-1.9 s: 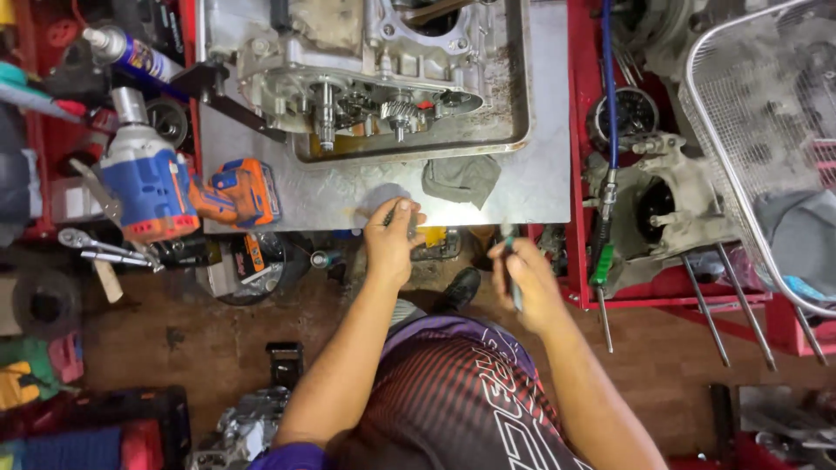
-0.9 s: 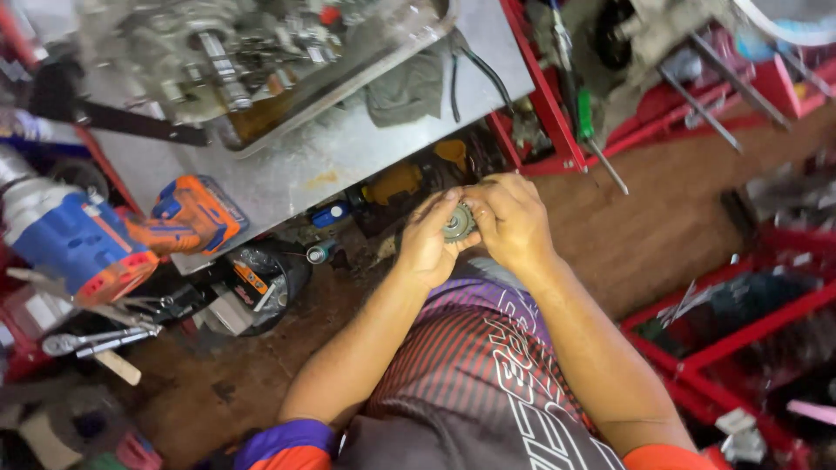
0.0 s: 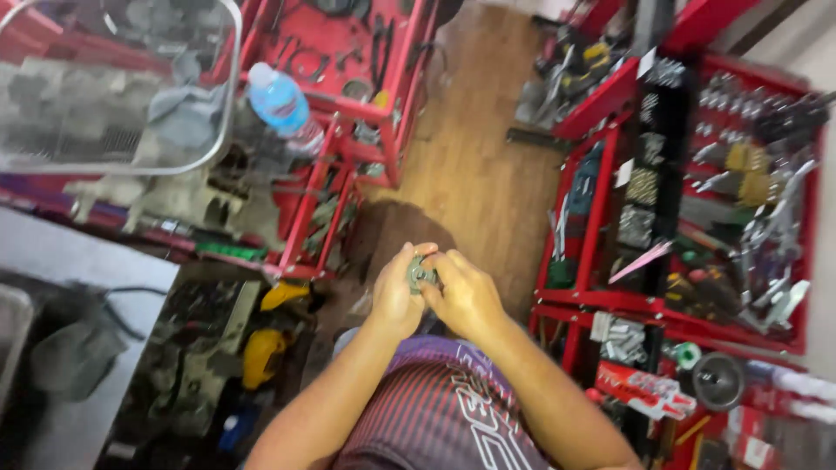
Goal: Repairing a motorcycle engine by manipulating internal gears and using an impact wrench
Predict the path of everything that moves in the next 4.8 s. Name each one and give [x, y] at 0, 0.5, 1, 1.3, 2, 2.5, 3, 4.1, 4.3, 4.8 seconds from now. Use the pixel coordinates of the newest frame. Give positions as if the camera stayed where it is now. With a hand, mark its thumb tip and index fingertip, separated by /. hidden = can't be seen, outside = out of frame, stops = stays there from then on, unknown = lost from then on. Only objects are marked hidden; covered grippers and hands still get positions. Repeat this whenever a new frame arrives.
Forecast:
round toothed metal gear: [419, 273] [473, 149] [456, 13] outside outside outside [407, 33] outside outside outside
left hand: [410, 245]/[431, 247] [477, 125]/[482, 124] outside outside outside outside [389, 32]/[389, 23] outside outside [370, 45]/[370, 56]
right hand: [422, 286]/[428, 269] [509, 170]/[525, 152] [471, 7]/[457, 7] outside outside outside outside outside outside outside

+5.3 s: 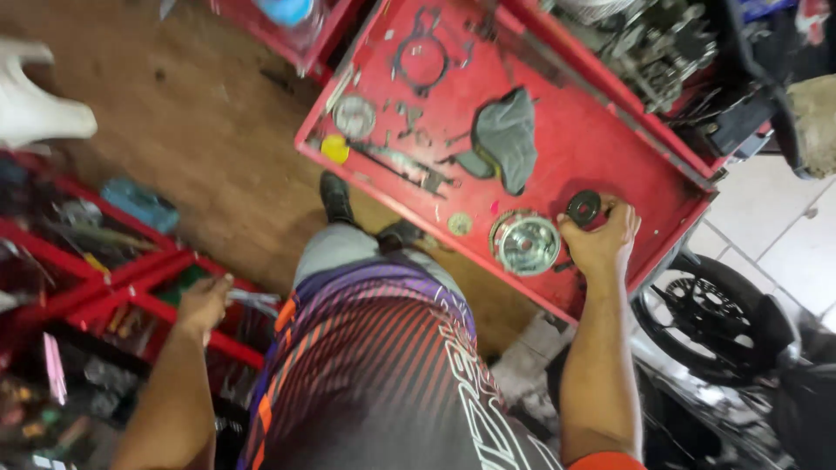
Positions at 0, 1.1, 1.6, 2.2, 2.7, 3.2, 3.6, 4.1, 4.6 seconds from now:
round toothed metal gear: [584, 208] [511, 203] hidden hidden hidden hidden hidden hidden hidden
left hand: [237, 273]/[230, 280] [211, 296]/[214, 287] [266, 326]/[267, 319] [160, 319]/[159, 308] outside outside outside outside outside
right hand: [560, 223]/[600, 203] [505, 203]/[514, 214] [498, 226]/[505, 238] [374, 153]/[387, 139] [149, 100]/[152, 76] outside outside outside outside

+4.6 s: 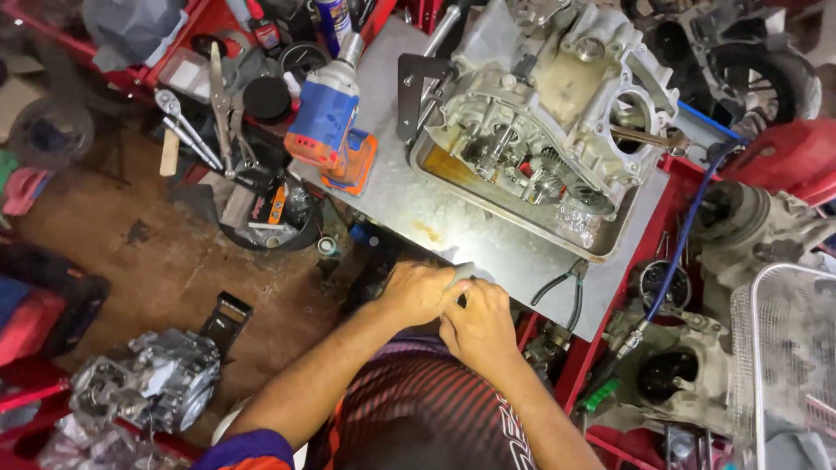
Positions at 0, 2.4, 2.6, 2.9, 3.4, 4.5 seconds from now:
grey-green rag: [465, 274] hidden hidden [478, 329] outside outside
long steel shaft with spring: hidden [436, 231] [439, 282] [485, 413] outside outside
right hand: [443, 316]/[446, 304] [426, 280]/[427, 285] [427, 332]/[429, 336] outside outside outside

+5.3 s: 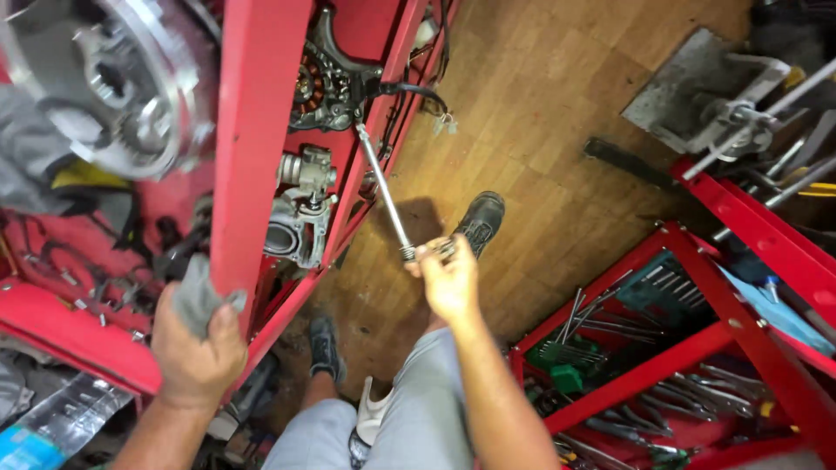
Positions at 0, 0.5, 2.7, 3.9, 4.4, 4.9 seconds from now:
grey-green rag: [200, 295] [188, 313] [196, 355] outside outside outside
long steel shaft with spring: [387, 196] [330, 156] hidden hidden hidden hidden
left hand: [228, 305]/[187, 274] [220, 313]/[193, 294] [232, 353]/[206, 347] outside outside outside
right hand: [423, 247]/[429, 247] [380, 204]/[389, 204] outside outside outside outside

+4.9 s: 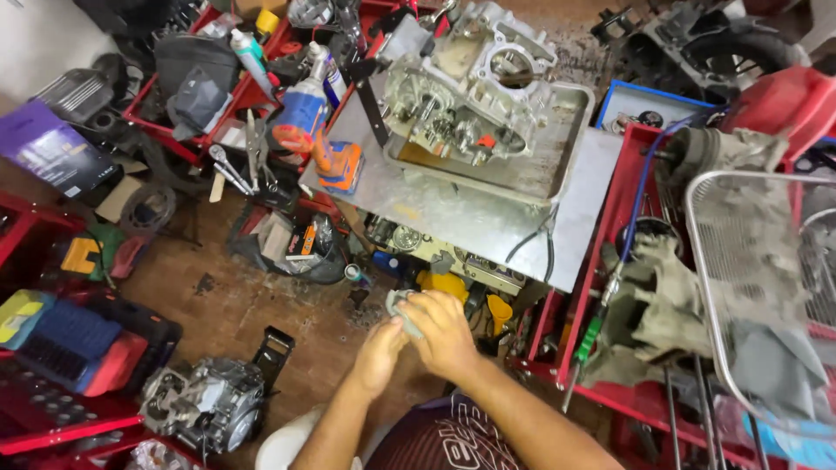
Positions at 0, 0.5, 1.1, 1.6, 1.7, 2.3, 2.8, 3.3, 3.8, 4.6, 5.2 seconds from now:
grey-green rag: [404, 311] [480, 220] [484, 184] [486, 176] [487, 175] [489, 164] [485, 154] [475, 157] stops
blue and orange impact wrench: [308, 128] [308, 128] [308, 128] [308, 128] [308, 128] [308, 128] [308, 128] [308, 128] [317, 134] [430, 290] [447, 252]
left hand: [402, 322]/[418, 317] [420, 221]/[428, 220] [443, 162]/[453, 160] [478, 122]/[473, 144] [482, 119]/[477, 146] [474, 110]/[473, 139] [470, 115]/[472, 141] [332, 112]/[326, 96] [311, 90]/[322, 86] [382, 167]/[398, 170] [472, 130]/[490, 163]
right hand: [410, 325]/[402, 308] [477, 215]/[487, 211] [490, 166]/[495, 165] [479, 153]/[479, 149] [483, 151]/[483, 148] [487, 170]/[497, 156] [481, 236]/[495, 226] [436, 216]/[438, 202] [310, 146]/[327, 115] [403, 254]/[402, 251] [430, 226]/[435, 221]

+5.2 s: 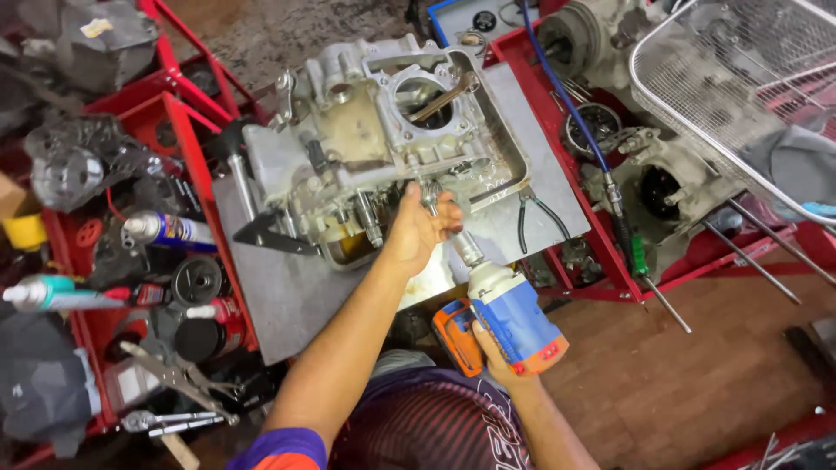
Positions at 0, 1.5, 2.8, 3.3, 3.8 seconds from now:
blue and orange impact wrench: [508, 317] [467, 261] [386, 272] stops
left hand: [412, 184]/[451, 196] [359, 236]/[350, 207] [354, 241]/[352, 204] [349, 247]/[346, 205] [357, 253]/[359, 221]
right hand: [478, 314]/[479, 306] [485, 260]/[464, 241] [381, 294]/[384, 285] [354, 223]/[351, 211] [359, 223]/[359, 210]

